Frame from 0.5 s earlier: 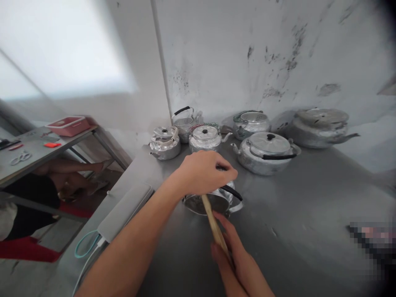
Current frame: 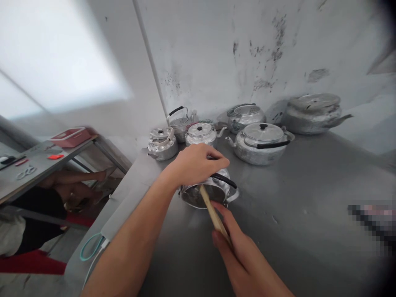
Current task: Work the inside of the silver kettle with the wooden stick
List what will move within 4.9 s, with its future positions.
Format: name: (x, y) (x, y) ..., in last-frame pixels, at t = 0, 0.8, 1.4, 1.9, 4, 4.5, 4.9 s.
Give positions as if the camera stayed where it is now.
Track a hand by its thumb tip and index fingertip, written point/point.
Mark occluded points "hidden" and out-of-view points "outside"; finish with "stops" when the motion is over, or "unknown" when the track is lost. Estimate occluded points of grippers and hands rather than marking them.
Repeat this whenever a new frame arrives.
right hand: (216, 226)/(213, 201) (215, 225)/(213, 202) (218, 229)/(214, 202) (217, 230)/(213, 201) (217, 228)/(213, 208) (218, 232)/(209, 210) unknown

